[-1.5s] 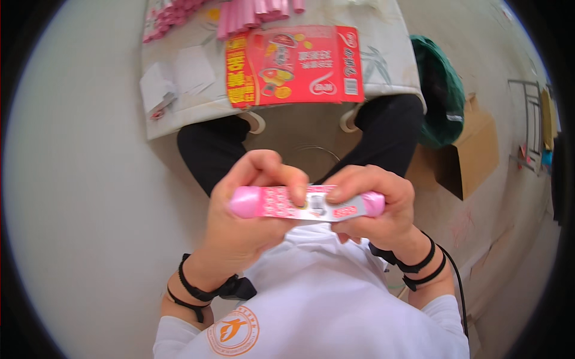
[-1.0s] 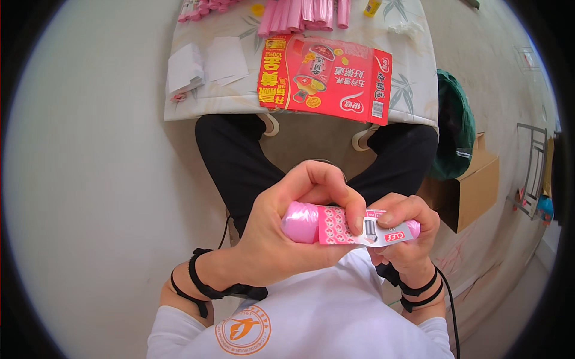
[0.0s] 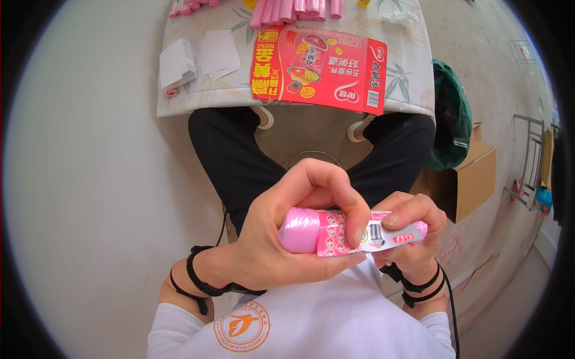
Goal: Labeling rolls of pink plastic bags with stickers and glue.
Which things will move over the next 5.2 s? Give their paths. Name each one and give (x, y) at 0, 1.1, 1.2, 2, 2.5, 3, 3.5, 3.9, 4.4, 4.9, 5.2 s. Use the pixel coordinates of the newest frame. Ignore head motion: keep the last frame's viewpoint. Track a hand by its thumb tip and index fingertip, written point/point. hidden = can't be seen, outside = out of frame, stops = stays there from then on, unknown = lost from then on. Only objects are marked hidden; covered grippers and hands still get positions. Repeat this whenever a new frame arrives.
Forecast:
pink bag roll with label: (354, 232) (365, 204) (365, 207) (355, 216) (346, 218) (353, 217) (350, 214) (346, 202) (349, 197) (364, 202) (366, 198)
left hand: (356, 267)/(339, 197) (335, 226)/(341, 143) (330, 229)/(341, 162) (344, 215)/(330, 192) (321, 217)/(290, 174) (329, 225)/(291, 176) (329, 224)/(292, 175) (317, 205)/(283, 162) (322, 201)/(285, 160) (349, 209)/(315, 172) (358, 219)/(319, 170)
right hand: (368, 259)/(383, 221) (385, 219)/(400, 202) (386, 221)/(400, 203) (380, 228)/(388, 177) (369, 234)/(368, 218) (371, 258)/(375, 222) (370, 275)/(376, 224) (356, 245)/(365, 213) (361, 232)/(369, 211) (377, 234)/(387, 215) (379, 231)/(391, 212)

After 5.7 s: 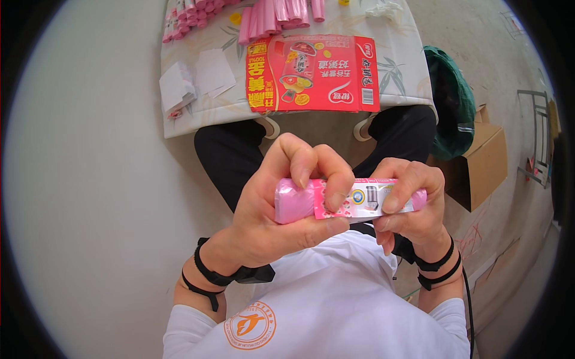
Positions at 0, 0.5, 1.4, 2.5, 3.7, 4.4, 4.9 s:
pink bag roll with label: (350, 199) (345, 196) (339, 196) (312, 205) (330, 265) (322, 211) (308, 181)
left hand: (343, 231)/(300, 180) (342, 236)/(298, 176) (321, 213)/(239, 154) (284, 200)/(199, 188) (241, 284)/(352, 134) (338, 196)/(337, 125) (242, 125)/(331, 109)
right hand: (372, 226)/(384, 207) (372, 217)/(382, 195) (357, 221)/(375, 174) (351, 213)/(402, 200) (330, 288)/(454, 299) (420, 210)/(367, 128) (314, 220)/(354, 133)

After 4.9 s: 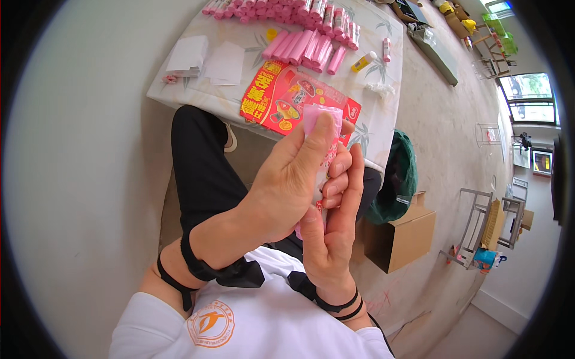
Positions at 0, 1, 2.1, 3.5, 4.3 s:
pink bag roll with label: (318, 169) (312, 164) (282, 151) (325, 19) (325, 3)
left hand: (322, 104)/(354, 129) (325, 201)/(314, 122) (290, 184)/(293, 123) (277, 84)/(283, 83) (260, 120)/(265, 115)
right hand: (300, 207)/(354, 152) (304, 199)/(338, 116) (287, 131)/(307, 113) (333, 27)/(331, 31) (326, 28)/(330, 18)

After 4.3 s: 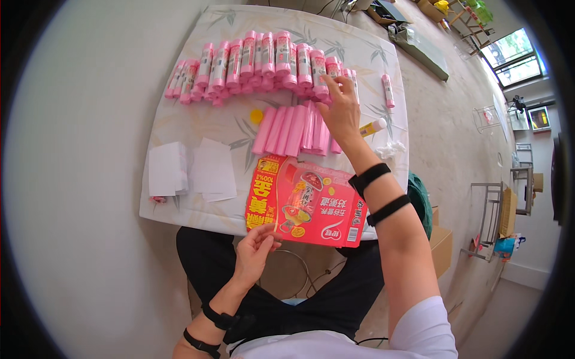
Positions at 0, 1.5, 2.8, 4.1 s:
small stack of white paper labels: (214, 169) (214, 169) (221, 160) (287, 207)
left hand: (271, 237)/(274, 226) (209, 224)/(202, 208) (196, 202)/(172, 183) (280, 217)/(280, 207)
right hand: (322, 95)/(325, 81) (268, 248)/(241, 235) (233, 159)/(232, 143) (287, 217)/(291, 200)

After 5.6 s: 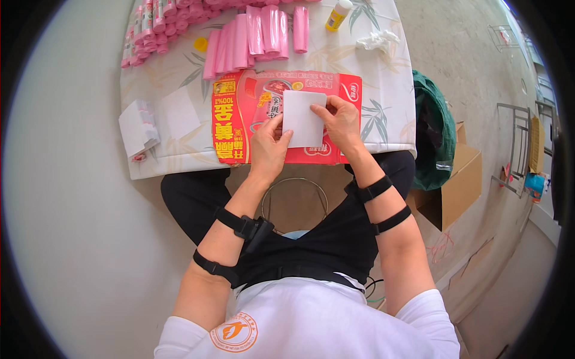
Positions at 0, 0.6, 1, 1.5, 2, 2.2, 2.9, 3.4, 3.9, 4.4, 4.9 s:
yellow and white glue stick: (339, 14) (339, 14) (339, 14) (344, 71) (319, 124) (319, 124) (322, 114) (318, 136) (315, 135) (327, 125) (317, 113)
left hand: (291, 130)/(289, 115) (293, 157)/(293, 134) (291, 155)/(291, 131) (298, 161)/(299, 132) (298, 162)/(291, 127) (298, 160)/(293, 128) (297, 167)/(299, 137) (295, 170)/(298, 141) (297, 169)/(297, 139) (294, 170)/(295, 146) (295, 164)/(302, 144)
right hand: (313, 107)/(318, 111) (315, 142)/(311, 124) (335, 53)/(352, 35) (327, 76)/(335, 63) (314, 127)/(316, 109) (314, 126)/(316, 109) (317, 119)/(319, 102) (313, 137)/(314, 119) (310, 139)/(311, 121) (319, 126)/(323, 108) (311, 121)/(312, 103)

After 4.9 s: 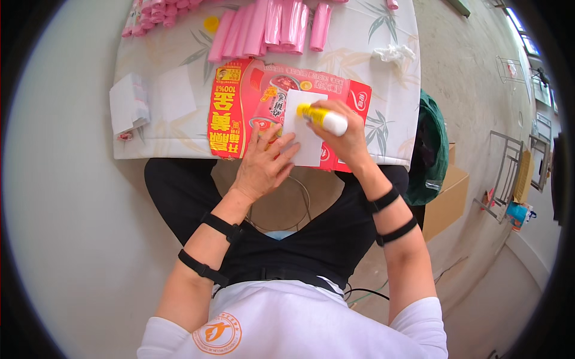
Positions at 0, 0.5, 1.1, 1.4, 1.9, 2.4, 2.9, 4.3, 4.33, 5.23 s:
yellow and white glue stick: (323, 118) (337, 94) (339, 114) (349, 137) (351, 139) (351, 144) (347, 140) (326, 87) (325, 87) (331, 170)
left hand: (288, 165)/(299, 146) (289, 168)/(298, 145) (289, 165)/(297, 142) (288, 168)/(297, 143) (287, 163)/(298, 146) (301, 171)/(297, 148) (296, 170)/(296, 152) (293, 152)/(297, 138) (293, 153)/(297, 138) (293, 147)/(295, 138)
right hand: (313, 123)/(317, 105) (324, 98)/(333, 80) (321, 120)/(332, 101) (334, 137)/(349, 123) (337, 138)/(351, 126) (336, 140)/(347, 130) (333, 135)/(339, 128) (322, 94)/(323, 78) (322, 95)/(323, 79) (314, 158)/(323, 161)

